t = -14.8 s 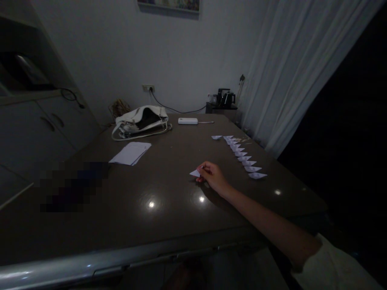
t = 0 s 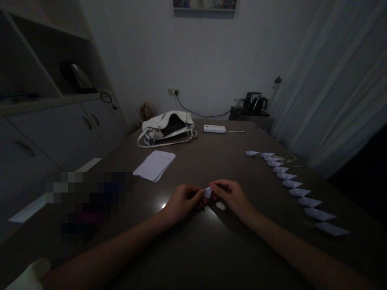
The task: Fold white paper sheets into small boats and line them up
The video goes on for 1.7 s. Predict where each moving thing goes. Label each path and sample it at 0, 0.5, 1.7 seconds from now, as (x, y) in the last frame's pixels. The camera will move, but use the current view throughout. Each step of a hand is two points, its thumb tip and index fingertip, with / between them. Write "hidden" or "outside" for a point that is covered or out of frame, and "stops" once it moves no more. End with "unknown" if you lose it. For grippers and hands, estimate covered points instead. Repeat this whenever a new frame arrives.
left hand: (206, 191)/(207, 203) (207, 193)/(207, 203) (126, 173)/(120, 177)

